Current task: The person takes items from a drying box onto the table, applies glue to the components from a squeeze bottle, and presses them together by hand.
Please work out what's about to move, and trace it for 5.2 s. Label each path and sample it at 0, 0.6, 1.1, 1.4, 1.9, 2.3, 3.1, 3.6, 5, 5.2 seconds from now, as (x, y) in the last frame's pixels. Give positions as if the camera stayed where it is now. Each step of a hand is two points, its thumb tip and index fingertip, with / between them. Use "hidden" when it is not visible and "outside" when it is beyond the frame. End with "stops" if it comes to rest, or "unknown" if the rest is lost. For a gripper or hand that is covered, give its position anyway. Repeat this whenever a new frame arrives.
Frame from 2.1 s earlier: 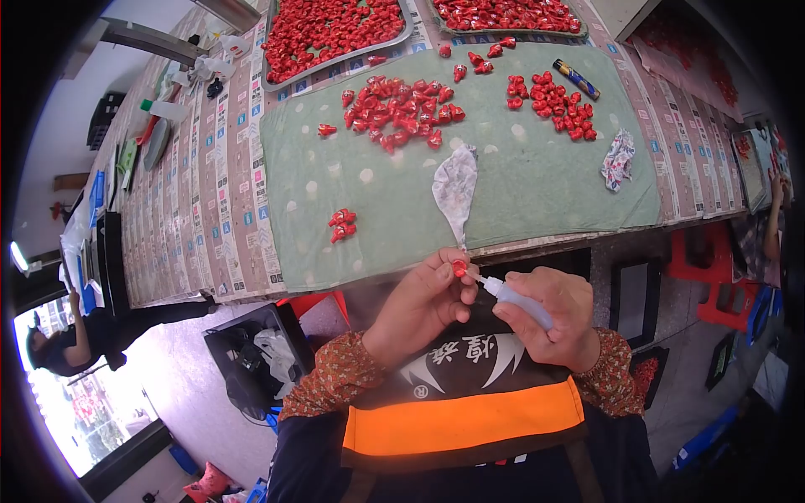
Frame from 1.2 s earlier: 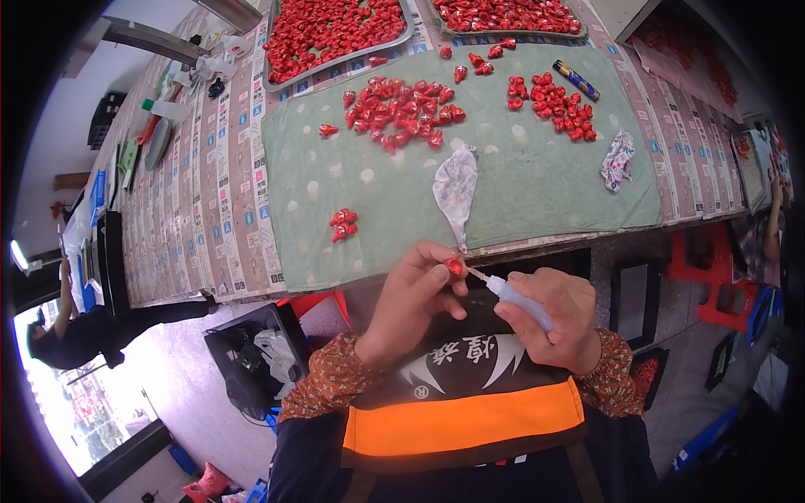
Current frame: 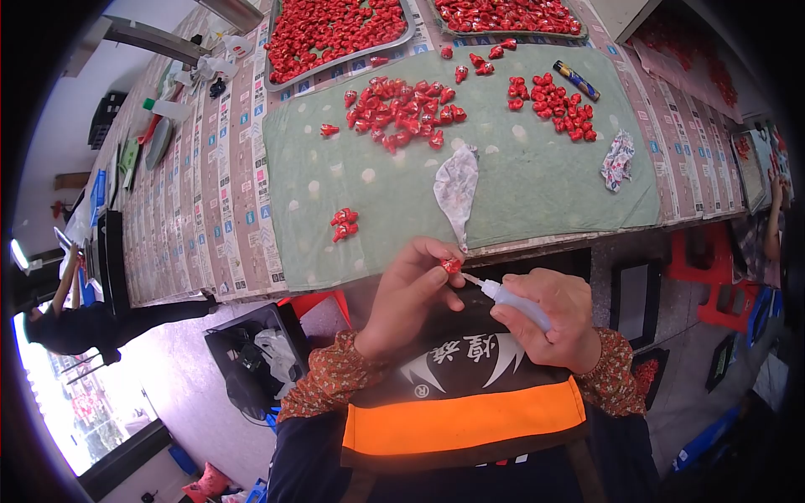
translucent glue squeeze bottle: (518, 306) (537, 287) (512, 213) (512, 203) stops
red cone-shaped piece: (452, 267) (442, 265) (427, 254) (433, 254) (447, 255) (447, 256) (446, 256) (458, 250) (460, 267) (463, 271)
small red knobbed piece: hidden hidden hidden hidden hidden hidden (541, 141) (533, 162) (465, 270) (468, 274)
left hand: (443, 271)/(446, 254) (429, 262)/(441, 256) (410, 247)/(426, 247) (415, 244)/(430, 246) (433, 245)/(445, 248) (432, 247)/(446, 247) (430, 250)/(443, 247) (445, 247)/(459, 241) (450, 272)/(456, 257) (454, 277)/(457, 263)
right hand: (498, 311)/(510, 283) (511, 299)/(529, 264) (498, 223)/(508, 197) (526, 178)/(534, 162) (548, 114)/(556, 104) (548, 113)/(544, 97) (542, 152)/(549, 140) (544, 170)/(548, 161) (478, 277)/(478, 266) (478, 280)/(475, 269)

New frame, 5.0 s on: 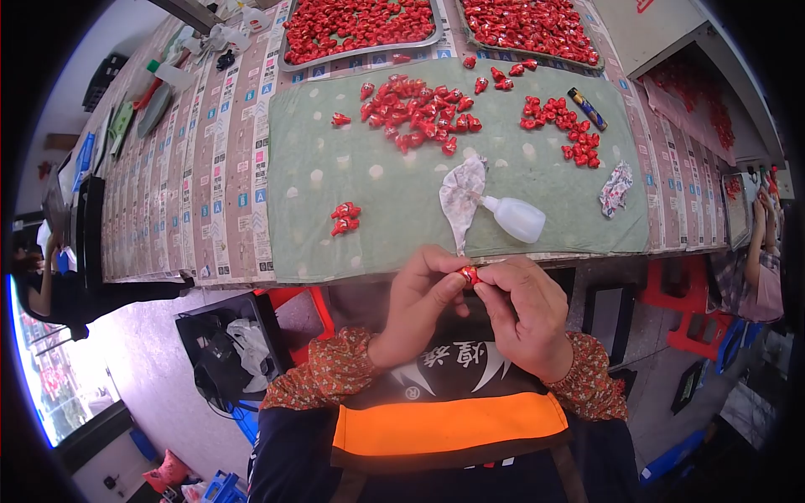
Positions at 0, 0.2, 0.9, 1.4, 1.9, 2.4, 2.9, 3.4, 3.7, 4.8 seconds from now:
red cone-shaped piece: (465, 274) (468, 278) (471, 291) (471, 298) (472, 297) (471, 294) (468, 286) stops
small red knobbed piece: (474, 278) (475, 282) (480, 291) (476, 297) (477, 296) (476, 293) (475, 286) stops
left hand: (456, 279)/(461, 264) (459, 284)/(462, 271) (462, 297)/(466, 281) (461, 305)/(464, 289) (462, 303)/(464, 292) (461, 301)/(465, 289) (459, 296)/(460, 278) (460, 295)/(462, 279) (459, 295)/(459, 283) (453, 278)/(450, 279)
right hand: (485, 286)/(489, 275) (483, 288)/(485, 278) (488, 297)/(495, 283) (483, 301)/(494, 292) (482, 297)/(495, 293) (482, 296)/(495, 292) (485, 293)/(488, 282) (481, 293)/(484, 283) (482, 292)/(483, 285) (496, 291)/(479, 275)

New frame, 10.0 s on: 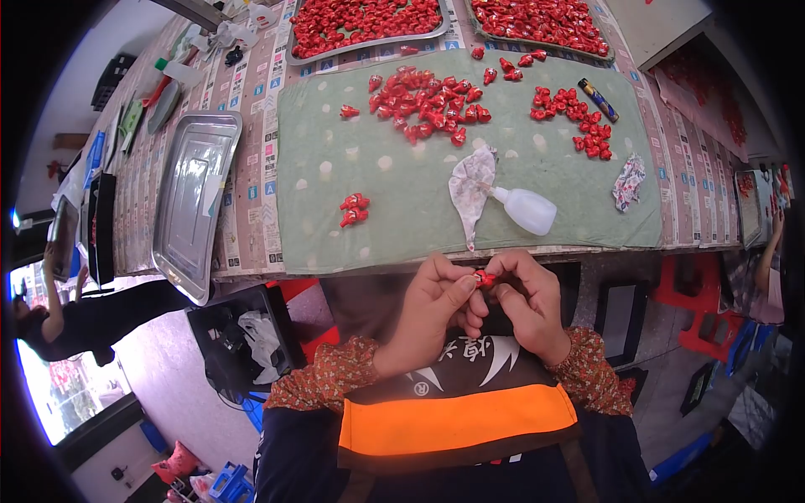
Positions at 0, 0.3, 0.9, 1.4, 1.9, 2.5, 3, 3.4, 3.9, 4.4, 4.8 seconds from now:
red cone-shaped piece: (481, 278) (480, 278) (481, 279) (490, 278) (491, 278) (480, 274) (481, 271) (480, 269) (456, 256) (380, 220) (377, 220)
small red knobbed piece: (489, 280) (488, 280) (488, 280) (497, 280) (499, 280) (488, 276) (488, 270) (486, 269) (468, 256) (389, 218) (387, 214)
left hand: (467, 279)/(466, 277) (467, 278)/(465, 278) (469, 278)/(466, 277) (478, 277)/(474, 277) (480, 277)/(475, 277) (468, 275)/(465, 274) (464, 267)/(471, 268) (463, 267)/(467, 267) (442, 255)/(445, 251) (372, 227)/(371, 217) (368, 223)/(369, 212)
right hand: (502, 289)/(494, 277) (502, 291)/(493, 279) (505, 298)/(493, 278) (512, 300)/(502, 278) (513, 300)/(504, 278) (506, 296)/(493, 273) (514, 291)/(497, 268) (510, 289)/(493, 268) (492, 284)/(474, 252) (542, 259)/(533, 228) (644, 195)/(655, 177)

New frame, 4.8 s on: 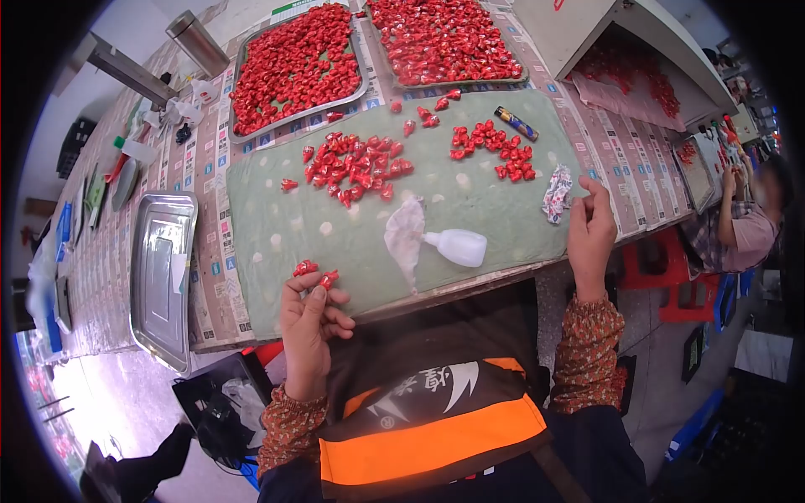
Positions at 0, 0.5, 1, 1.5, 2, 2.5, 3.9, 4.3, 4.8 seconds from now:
red cone-shaped piece: (326, 282) (329, 278) (357, 296) (362, 304) (368, 305) (374, 303) (327, 294) (315, 308) (340, 311)
small red knobbed piece: (333, 275) (334, 273) (364, 290) (369, 299) (377, 300) (381, 297) (340, 297) (326, 306) (348, 314)
small crumpled floral rag: (557, 194) (559, 195) (384, 292) (359, 289) (369, 284) (546, 200) (562, 197) stops
left hand: (317, 286)/(318, 276) (318, 285)/(318, 277) (349, 302)/(347, 287) (352, 307)/(358, 299) (355, 309)/(360, 300) (358, 306)/(367, 300) (300, 300)/(309, 291) (290, 303)/(300, 290) (341, 320)/(336, 297)
right hand: (573, 202)/(580, 182) (556, 193)/(559, 185) (401, 300)/(391, 272) (385, 298)/(375, 283) (394, 289)/(385, 278) (547, 202)/(540, 181) (365, 315)/(345, 295) (339, 314)/(330, 300) (357, 315)/(345, 306)

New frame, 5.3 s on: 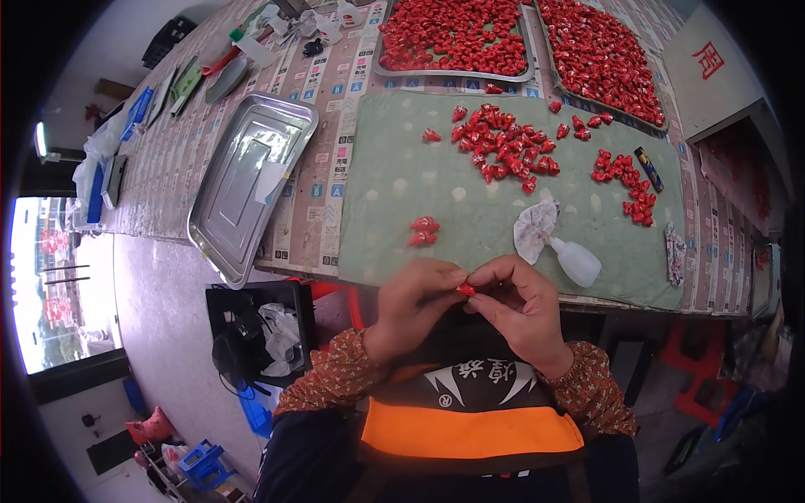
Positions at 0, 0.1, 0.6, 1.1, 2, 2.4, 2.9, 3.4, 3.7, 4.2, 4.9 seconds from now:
left hand: (458, 294)/(457, 278) (463, 294)/(458, 283) (456, 292)/(451, 293) (457, 299)/(444, 287) (451, 287)/(464, 288) (456, 285)/(467, 289) stops
right hand: (476, 301)/(477, 281) (474, 301)/(477, 281) (477, 300)/(478, 280) (478, 297)/(484, 284) (494, 288)/(505, 287) (502, 281)/(496, 271) (491, 286)/(487, 277) (490, 285)/(485, 280) (490, 288)/(485, 283) stops

